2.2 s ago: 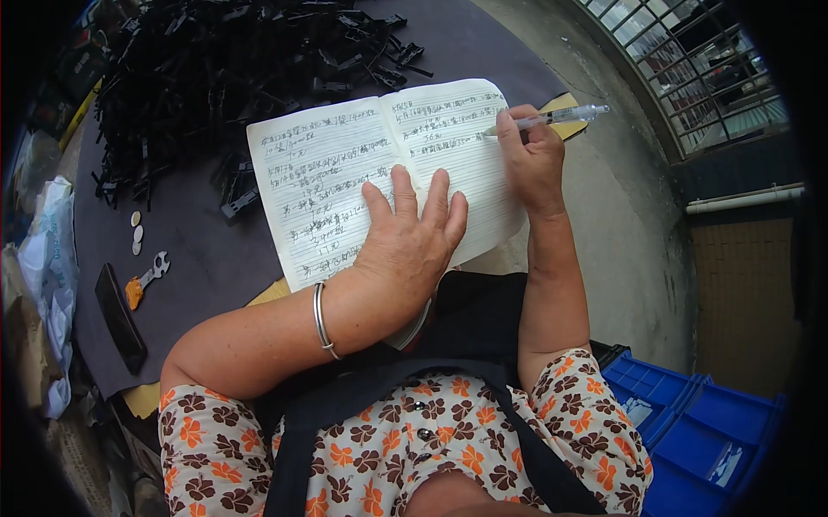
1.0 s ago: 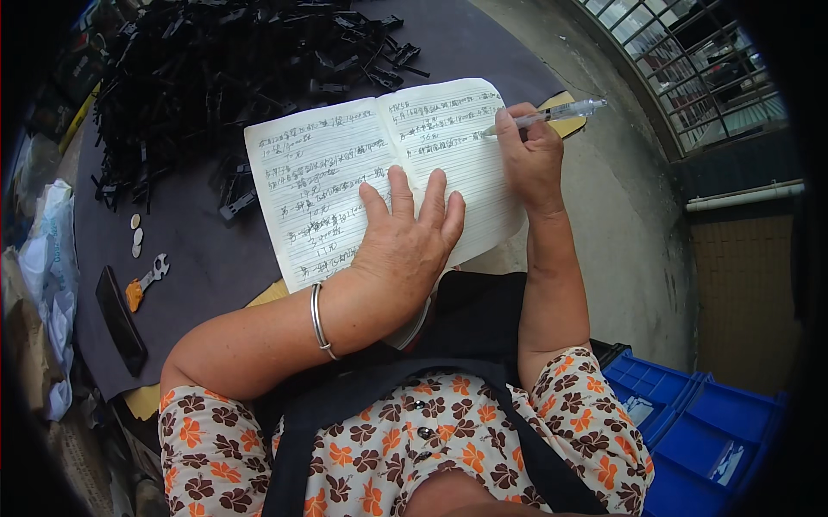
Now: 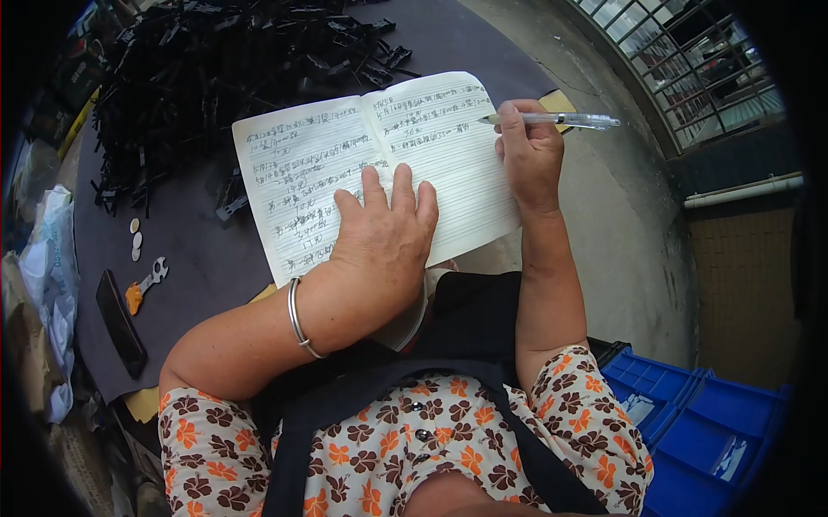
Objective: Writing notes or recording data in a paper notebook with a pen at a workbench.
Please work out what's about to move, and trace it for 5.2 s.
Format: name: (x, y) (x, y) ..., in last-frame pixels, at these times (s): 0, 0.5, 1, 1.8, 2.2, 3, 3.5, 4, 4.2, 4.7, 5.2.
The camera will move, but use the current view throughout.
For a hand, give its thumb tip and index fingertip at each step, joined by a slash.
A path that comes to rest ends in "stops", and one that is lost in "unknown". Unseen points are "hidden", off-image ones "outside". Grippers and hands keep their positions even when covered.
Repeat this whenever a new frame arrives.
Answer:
left hand: (410, 257)/(422, 183) (428, 253)/(458, 190) (427, 249)/(455, 190) (427, 247)/(457, 190) stops

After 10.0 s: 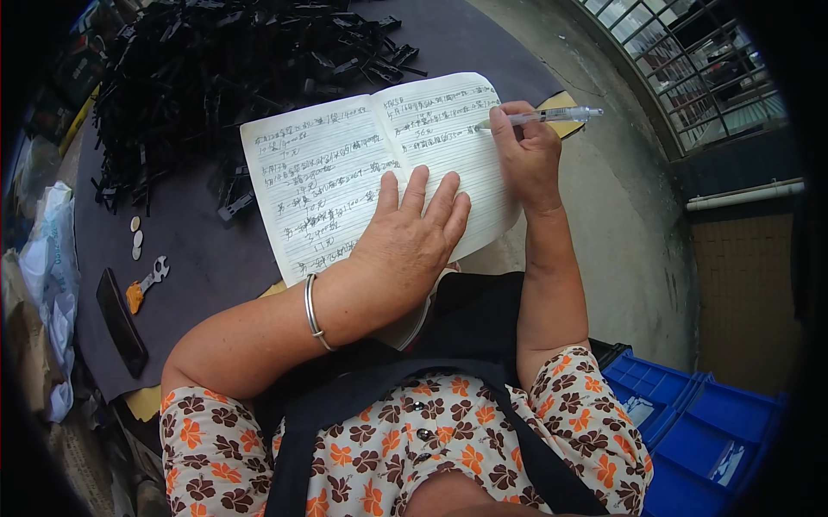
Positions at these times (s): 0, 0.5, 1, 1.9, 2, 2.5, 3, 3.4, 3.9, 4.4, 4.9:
clear ballpoint pen: (540, 116) (542, 118) (557, 131) (549, 120) (540, 126) (545, 120) (544, 122) (544, 118) (495, 513) outside (609, 150)
right hand: (492, 111)/(492, 115) (495, 109)/(495, 114) (511, 111)/(503, 111) (505, 108)/(499, 112) (492, 115)/(486, 119) (497, 107)/(492, 115) (495, 110)/(488, 114) (496, 106)/(488, 110) outside outside (576, 119)/(550, 107)

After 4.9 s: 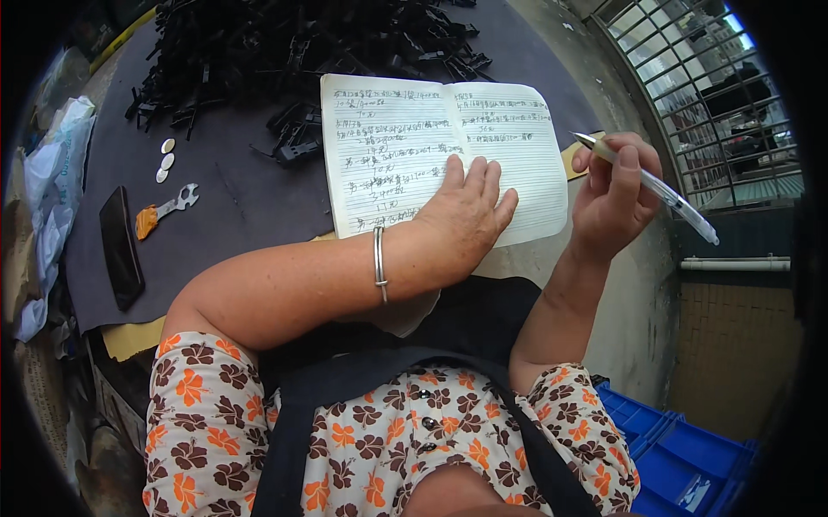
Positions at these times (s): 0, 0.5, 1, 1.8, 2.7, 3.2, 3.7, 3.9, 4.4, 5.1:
clear ballpoint pen: (646, 180) (584, 146) (581, 142) (554, 141) (578, 143) (577, 143) (576, 145) (563, 143) (564, 143) (555, 141)
left hand: (482, 250)/(505, 185) (483, 252)/(504, 185) (481, 255)/(504, 185) (482, 247)/(504, 185) (485, 253)/(504, 187) (486, 254)/(504, 187) (486, 254)/(504, 187) (483, 246)/(504, 186) (480, 240)/(506, 187) (476, 231)/(505, 187)
right hand: (626, 150)/(607, 136) (550, 125)/(539, 126) (543, 123)/(537, 123) (508, 135)/(506, 137) (538, 125)/(532, 131) (540, 125)/(535, 130) (537, 127)/(531, 131) (521, 134)/(518, 137) (518, 133)/(515, 135) (510, 135)/(509, 137)

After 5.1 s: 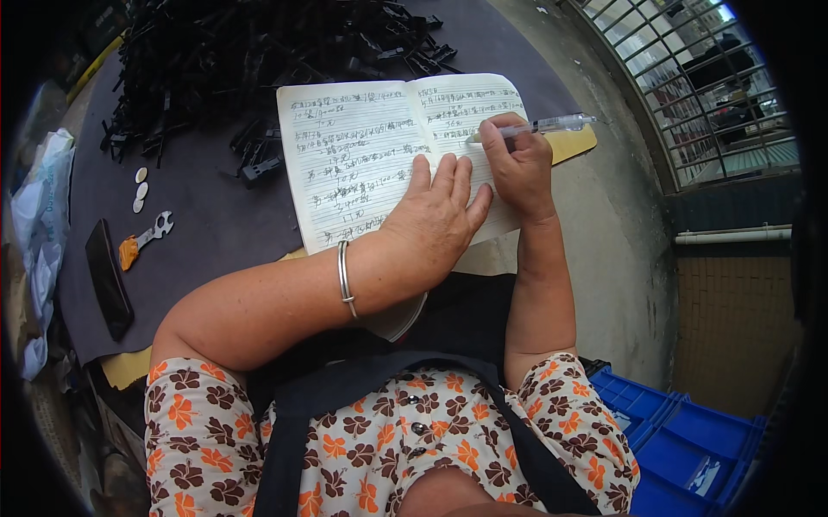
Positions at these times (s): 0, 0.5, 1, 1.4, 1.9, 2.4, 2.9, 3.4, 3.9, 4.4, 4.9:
clear ballpoint pen: (530, 128) (534, 129) (552, 131) (538, 130) (535, 128) (534, 126) (540, 132) (553, 134) (579, 142) (567, 140) (560, 135)
left hand: (455, 228)/(481, 181) (468, 251)/(479, 181) (468, 252)/(481, 181) (468, 252)/(479, 180) (456, 228)/(482, 181) (470, 251)/(478, 180) (471, 252)/(479, 181) (468, 245)/(480, 181) (450, 230)/(464, 173) (452, 236)/(470, 171) (449, 241)/(471, 171)
right hand: (482, 126)/(482, 129) (490, 123)/(488, 130) (505, 121)/(500, 127) (493, 124)/(491, 128) (488, 125)/(489, 130) (488, 124)/(487, 130) (496, 126)/(493, 133) (507, 123)/(501, 126) (548, 116)/(536, 115) (529, 115)/(519, 114) (520, 117)/(511, 117)

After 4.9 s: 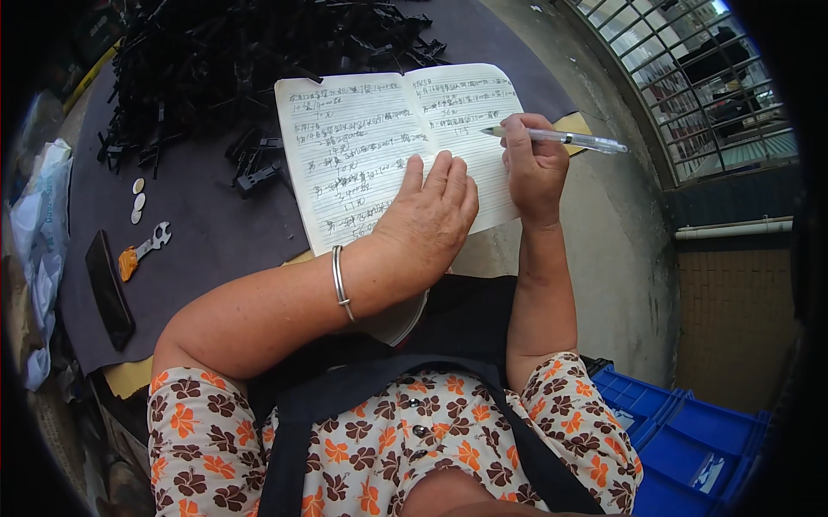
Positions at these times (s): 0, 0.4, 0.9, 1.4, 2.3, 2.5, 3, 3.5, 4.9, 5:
clear ballpoint pen: (555, 136) (537, 125) (534, 125) (534, 124) (552, 134) stops
left hand: (447, 245)/(466, 175) (449, 227)/(464, 176) (450, 230)/(464, 176) (448, 229)/(465, 177) (446, 231)/(464, 176) (447, 236)/(465, 176) (448, 229)/(466, 176) stops
right hand: (514, 119)/(506, 119) (489, 117)/(490, 119) (487, 118)/(488, 121) (486, 118)/(488, 122) (511, 113)/(504, 111) (509, 114)/(503, 111) stops

